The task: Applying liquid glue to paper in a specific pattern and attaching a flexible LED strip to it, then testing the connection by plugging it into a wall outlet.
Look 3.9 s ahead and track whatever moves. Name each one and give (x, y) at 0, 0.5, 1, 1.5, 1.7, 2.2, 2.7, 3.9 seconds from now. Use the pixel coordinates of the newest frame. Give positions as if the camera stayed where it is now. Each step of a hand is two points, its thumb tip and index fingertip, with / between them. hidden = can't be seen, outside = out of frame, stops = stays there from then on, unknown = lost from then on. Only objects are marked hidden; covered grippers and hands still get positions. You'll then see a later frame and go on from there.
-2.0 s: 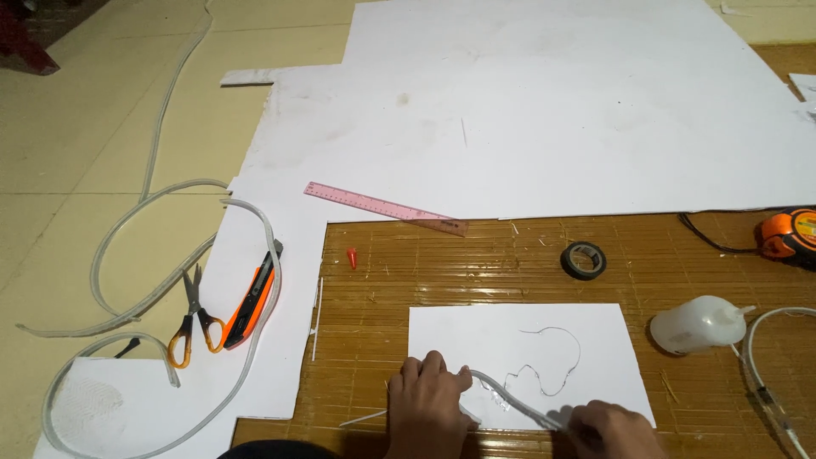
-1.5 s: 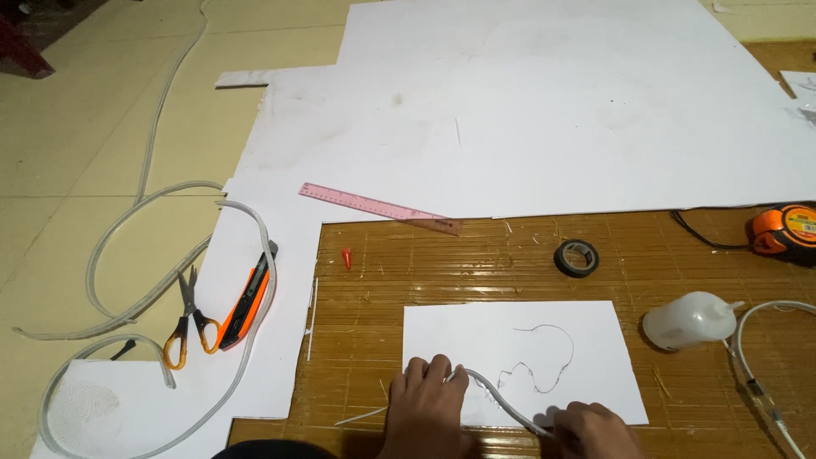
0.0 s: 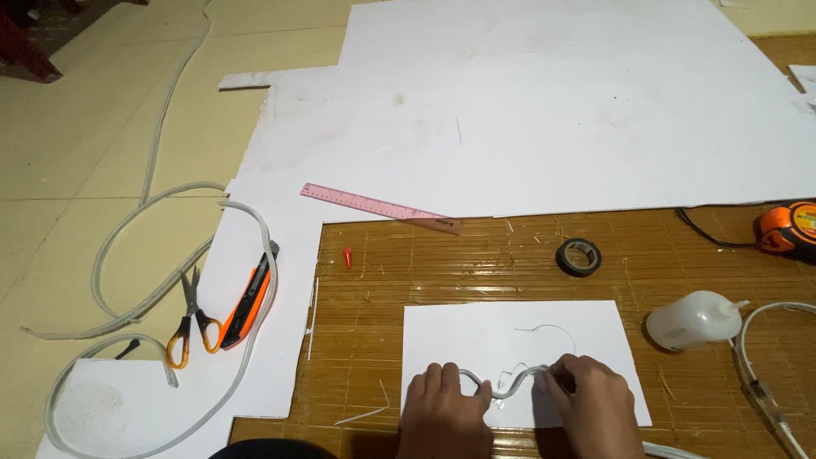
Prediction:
left hand: (471, 390)/(478, 392) (476, 417)/(501, 381) (476, 421)/(504, 385) (480, 420)/(507, 385) (479, 420)/(511, 390) (479, 415)/(509, 387) (483, 420)/(508, 389) (487, 405)/(503, 386)
right hand: (548, 391)/(555, 388) (542, 378)/(547, 380) (536, 379)/(539, 383) (541, 377)/(544, 374) (538, 374)/(541, 373) (541, 380)/(544, 377) (548, 390)/(550, 387) (567, 391)/(575, 393)

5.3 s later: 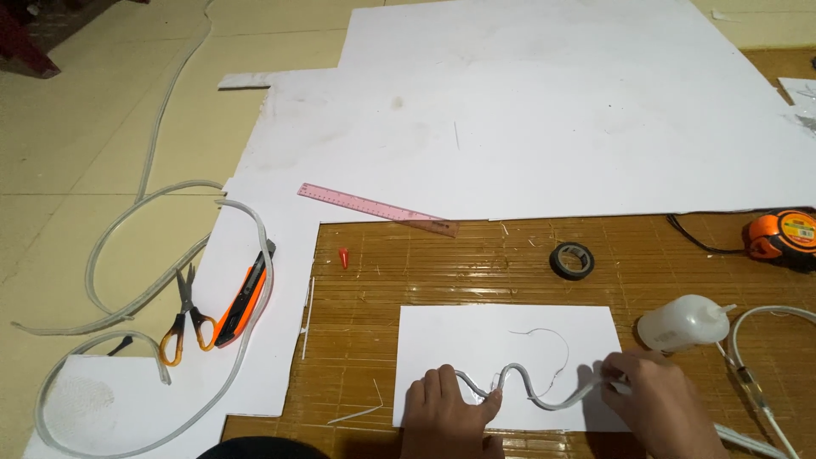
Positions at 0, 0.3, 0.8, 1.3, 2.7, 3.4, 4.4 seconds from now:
flexible white LED strip: (551, 407) (557, 402) (557, 411) (556, 402) (553, 389) (546, 385) (553, 384)
left hand: (481, 427)/(494, 392) (480, 401)/(476, 397) (479, 399)/(478, 398) (497, 426)/(483, 401) (516, 384)/(420, 330) (513, 385)/(427, 334) (518, 381)/(434, 335)
right hand: (607, 399)/(606, 382) (594, 376)/(597, 363) (589, 391)/(585, 379) (589, 373)/(586, 368) (578, 375)/(575, 372) (572, 362)/(568, 350) (574, 368)/(568, 358)

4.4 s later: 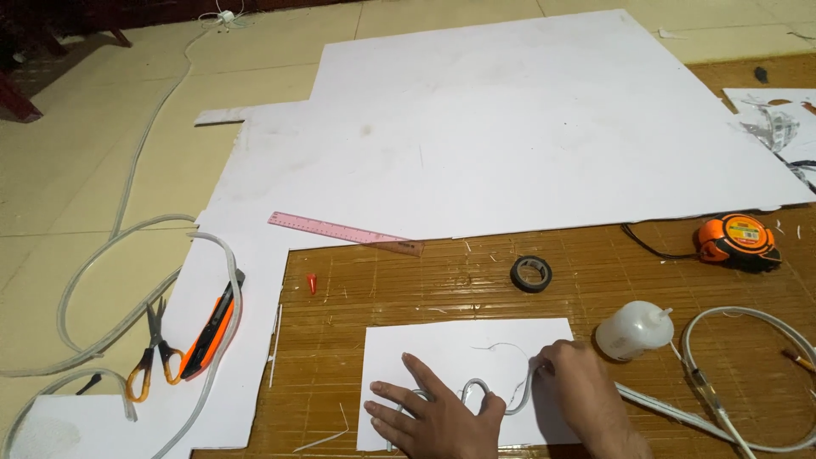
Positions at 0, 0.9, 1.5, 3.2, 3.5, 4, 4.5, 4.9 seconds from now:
flexible white LED strip: (525, 398) (525, 396) (516, 389) (542, 363) (545, 363) (546, 356) (539, 341) (532, 337)
left hand: (491, 399)/(406, 359) (491, 394)/(409, 354) (494, 393)/(412, 353) (515, 396)/(418, 347) stops
right hand: (545, 380)/(539, 369) (542, 392)/(535, 381) (535, 382)/(533, 378) (659, 401)/(680, 419) (649, 394)/(652, 395) (659, 403)/(663, 398) (650, 331)/(626, 304) (621, 284)/(600, 269)

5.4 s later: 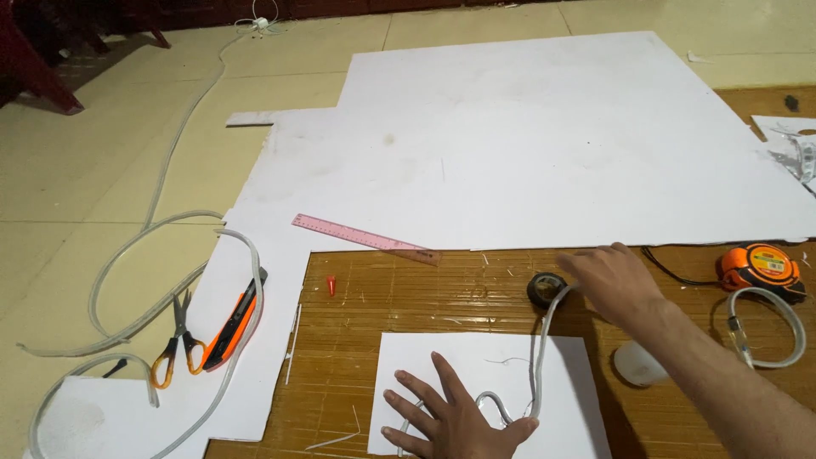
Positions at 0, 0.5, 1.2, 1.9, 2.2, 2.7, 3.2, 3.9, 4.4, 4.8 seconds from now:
flexible white LED strip: (543, 342) (552, 364) (546, 341) (507, 341) (509, 342) (516, 352) (513, 358) (509, 365) stops
left hand: (527, 421)/(435, 360) (526, 418)/(431, 359) (525, 423)/(433, 364) (525, 423)/(436, 364) (480, 355)/(494, 316) (502, 343)/(499, 342) (489, 359)/(484, 358) (464, 365)/(473, 368) (476, 377)/(472, 372) (476, 374)/(471, 377)
right hand: (593, 287)/(573, 268) (562, 357)/(579, 377) (541, 364)/(544, 352) (526, 366)/(514, 357) (524, 363)/(517, 359) (533, 373)/(524, 360) (533, 374)/(526, 360) (534, 379)/(526, 368) (532, 376)/(526, 361) (530, 376)/(526, 369)

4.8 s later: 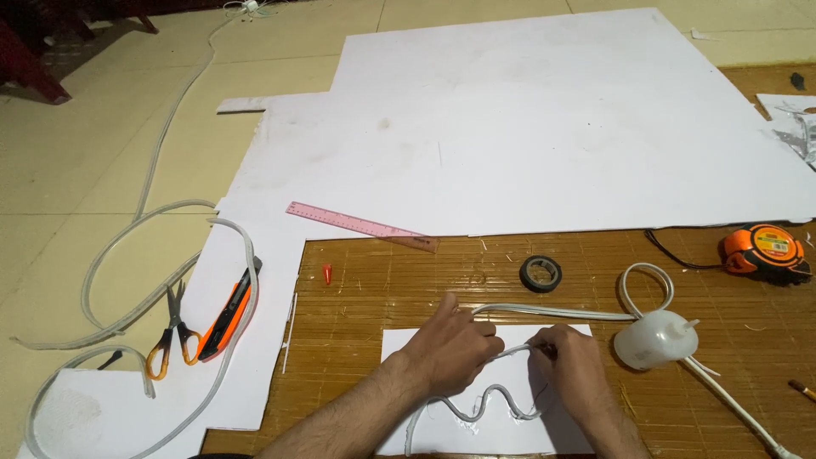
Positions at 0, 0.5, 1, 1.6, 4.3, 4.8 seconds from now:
flexible white LED strip: (515, 349) (515, 350) (512, 349) (530, 356) (518, 333) (518, 333)
small red glue cap: (328, 273) (328, 273) (328, 273) (328, 273) (322, 261) (401, 257)
left hand: (485, 355)/(480, 357) (476, 352)/(479, 359) (469, 340)/(481, 356) (445, 417)/(463, 374) (337, 261)/(323, 269) (400, 265)/(399, 271)
right hand: (539, 357)/(535, 350) (538, 362)/(533, 356) (538, 363)/(534, 361) (589, 332)/(587, 308) (673, 390)/(678, 367) (651, 385)/(665, 371)

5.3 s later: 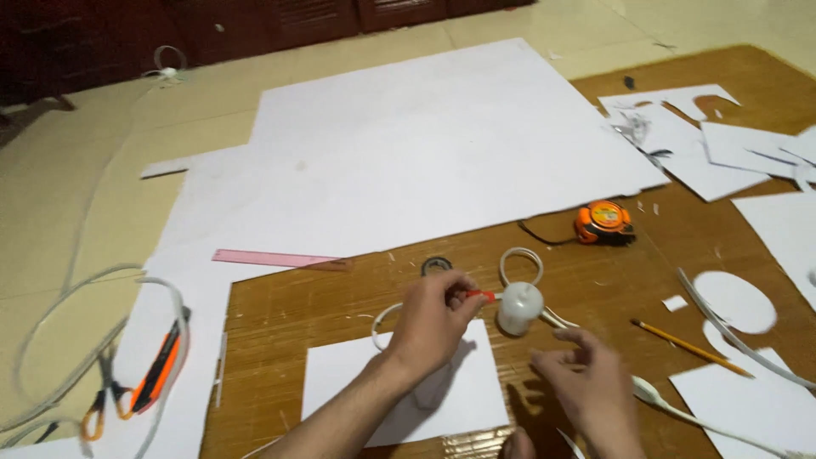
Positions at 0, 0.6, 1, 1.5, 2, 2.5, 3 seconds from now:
small red glue cap: (483, 295) (518, 297) (522, 305) (524, 289) stops
left hand: (478, 301)/(477, 302) (513, 297)/(510, 299) (518, 305)/(511, 308) (523, 287)/(521, 288) (530, 287)/(528, 288) (544, 306)/(526, 276) (378, 410)/(379, 388)
right hand: (536, 362)/(554, 341) (522, 365)/(541, 344) (519, 368)/(543, 351) (512, 373)/(528, 354) (511, 372)/(525, 354) (513, 375)/(527, 355) (511, 371)/(530, 359)

